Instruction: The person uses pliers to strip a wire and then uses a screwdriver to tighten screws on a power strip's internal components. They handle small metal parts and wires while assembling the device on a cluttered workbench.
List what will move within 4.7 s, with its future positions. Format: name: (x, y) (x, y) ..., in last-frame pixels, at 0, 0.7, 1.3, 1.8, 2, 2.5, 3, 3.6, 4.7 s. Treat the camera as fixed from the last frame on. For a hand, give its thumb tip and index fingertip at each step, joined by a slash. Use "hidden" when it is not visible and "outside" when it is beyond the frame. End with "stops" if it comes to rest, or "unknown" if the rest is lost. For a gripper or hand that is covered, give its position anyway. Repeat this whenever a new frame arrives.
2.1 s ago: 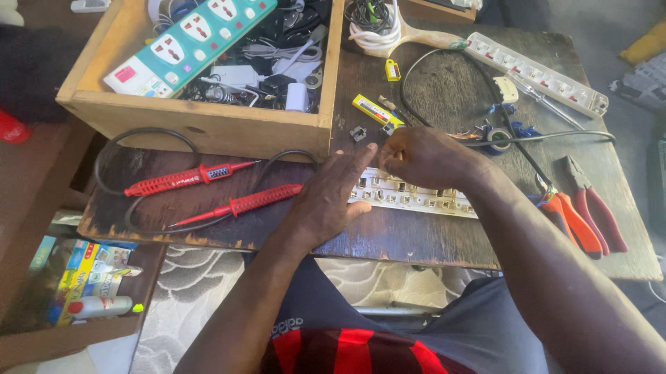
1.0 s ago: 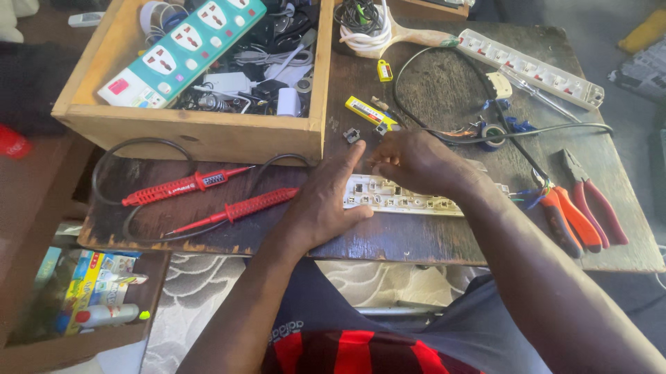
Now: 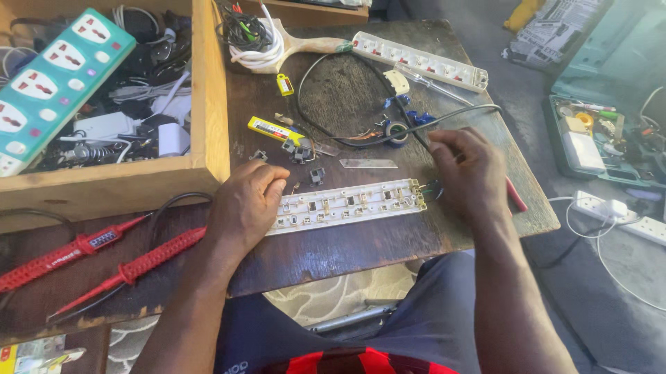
clear-handled tester screwdriver: (437, 88) (437, 88) (434, 89) (470, 66) (439, 121) (366, 170) (365, 172) (356, 175) (345, 176)
left hand: (282, 183)/(283, 174) (268, 171)/(270, 163) (272, 168)/(276, 158) (287, 171)/(286, 169) (299, 183)/(281, 182) (288, 174)/(292, 160) (276, 172)/(277, 164) (281, 184)/(284, 178) (280, 187)/(281, 180)
right hand: (435, 146)/(433, 136) (343, 143)/(341, 137) (450, 94)/(450, 97) (470, 100)/(468, 83) (398, 148)/(405, 131) (333, 178)/(333, 170) (340, 179)/(339, 169) (333, 184)/(338, 171) (318, 190)/(329, 180)

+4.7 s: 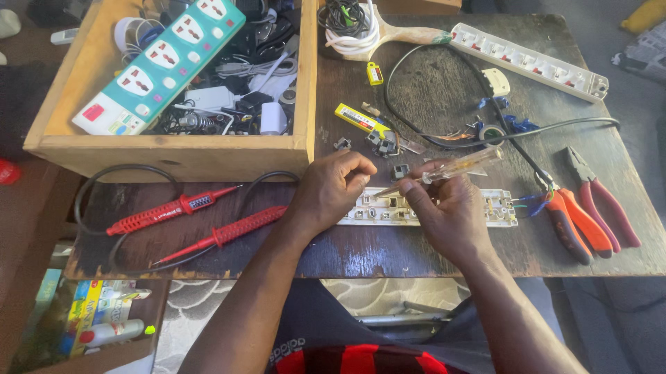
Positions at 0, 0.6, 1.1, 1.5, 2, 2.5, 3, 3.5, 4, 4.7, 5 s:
clear-handled tester screwdriver: (433, 176) (420, 180) (426, 167) (429, 159) (403, 173) (407, 191) (406, 195) (403, 196) (412, 183) (379, 156) (373, 161)
small thin wire piece with resistor: hidden hidden hidden hidden (375, 178) (366, 189) (368, 203) (367, 200) (384, 188) hidden hidden
left hand: (366, 177)/(368, 170) (366, 177)/(369, 170) (367, 178)/(371, 170) (367, 173)/(370, 162) (359, 165)/(359, 150) (368, 195)/(360, 173) (374, 203)/(367, 177) (377, 201)/(377, 179) (365, 192)/(369, 167) (349, 186)/(352, 126) (354, 180)/(350, 133)
right hand: (404, 186)/(415, 177) (396, 189)/(406, 178) (400, 177)/(411, 167) (406, 171)/(411, 160) (394, 189)/(384, 195) (391, 204)/(376, 199) (389, 209)/(374, 208) (384, 208)/(373, 203) (392, 190)/(387, 188) (350, 179)/(352, 165) (351, 178)/(356, 171)

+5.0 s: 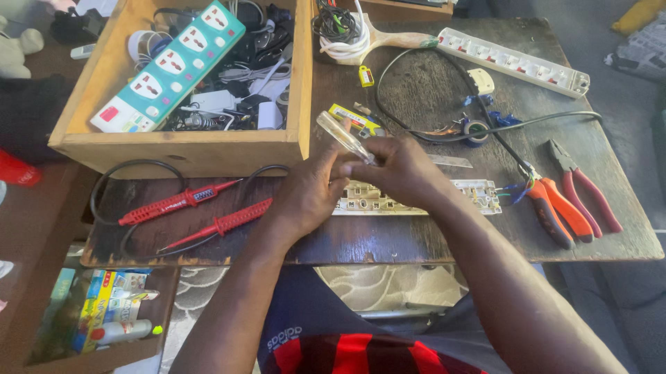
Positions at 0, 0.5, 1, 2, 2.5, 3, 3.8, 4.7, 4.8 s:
clear-handled tester screwdriver: (368, 158) (388, 160) (384, 160) (374, 163) stops
left hand: (350, 176)/(346, 131) (342, 179)/(348, 165) (342, 177)/(354, 135) (349, 174)/(350, 166) (358, 197)/(347, 150) (351, 189)/(345, 145) (338, 193)/(338, 145) (360, 184)/(354, 179) (360, 182)/(353, 179)
right hand: (347, 174)/(353, 168) (386, 172)/(385, 153) (348, 175)/(357, 164) (358, 183)/(354, 165) (372, 173)/(372, 162) (369, 173)/(371, 164) (370, 175)/(372, 165) (369, 178)/(373, 167) (368, 177)/(372, 158)

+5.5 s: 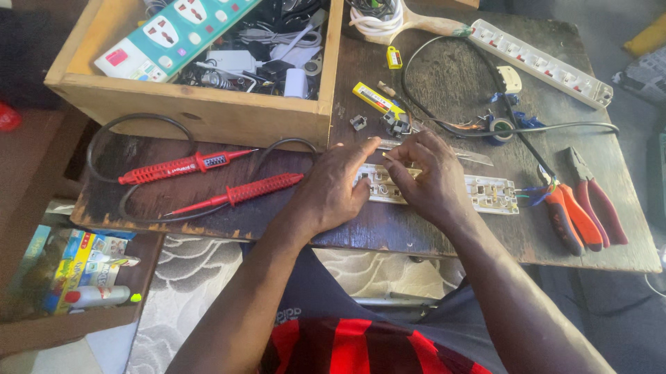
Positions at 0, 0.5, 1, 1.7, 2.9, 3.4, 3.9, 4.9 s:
small thin wire piece with resistor: (384, 155) (387, 155) (382, 160) (383, 157) (380, 152) (380, 150) (388, 157) (393, 167)
left hand: (367, 184)/(375, 138) (378, 201)/(374, 153) (379, 202)/(375, 150) (377, 201)/(376, 155) (377, 202)/(373, 154) (377, 194)/(371, 154) (375, 176)/(378, 162) (392, 183)/(390, 173)

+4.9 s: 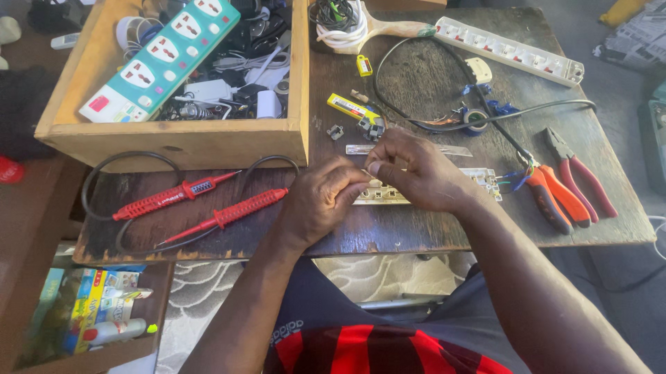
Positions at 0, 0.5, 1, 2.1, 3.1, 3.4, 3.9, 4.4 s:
left hand: (367, 188)/(364, 179) (357, 195)/(352, 160) (364, 207)/(346, 137) (335, 182)/(343, 133) (335, 184)/(347, 140) (345, 185)/(346, 142) (353, 187)/(348, 183) (362, 183)/(352, 189)

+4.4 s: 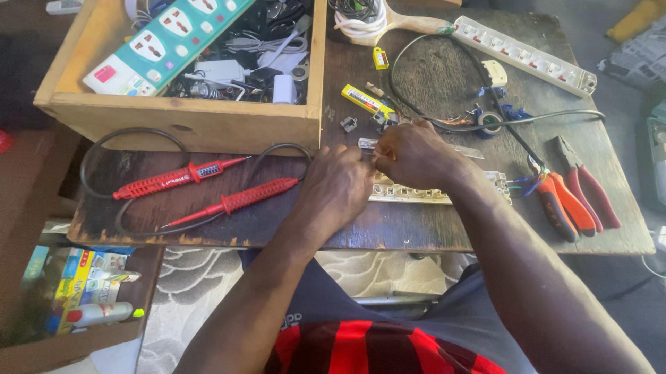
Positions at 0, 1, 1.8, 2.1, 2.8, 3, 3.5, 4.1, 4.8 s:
left hand: (373, 178)/(361, 183) (377, 175)/(375, 163) (373, 170)/(367, 165) (376, 171)/(367, 165) (351, 185)/(363, 166) (359, 187)/(361, 174) (363, 194)/(361, 185) (365, 185)/(365, 179) (362, 168)/(359, 162)
right hand: (377, 161)/(382, 162) (377, 163)/(380, 161) (381, 165)/(381, 162) (379, 167)/(381, 163) (377, 179)/(378, 170) (379, 184)/(377, 177) (380, 184)/(376, 179) (390, 178)/(387, 170) (375, 168)/(378, 162)

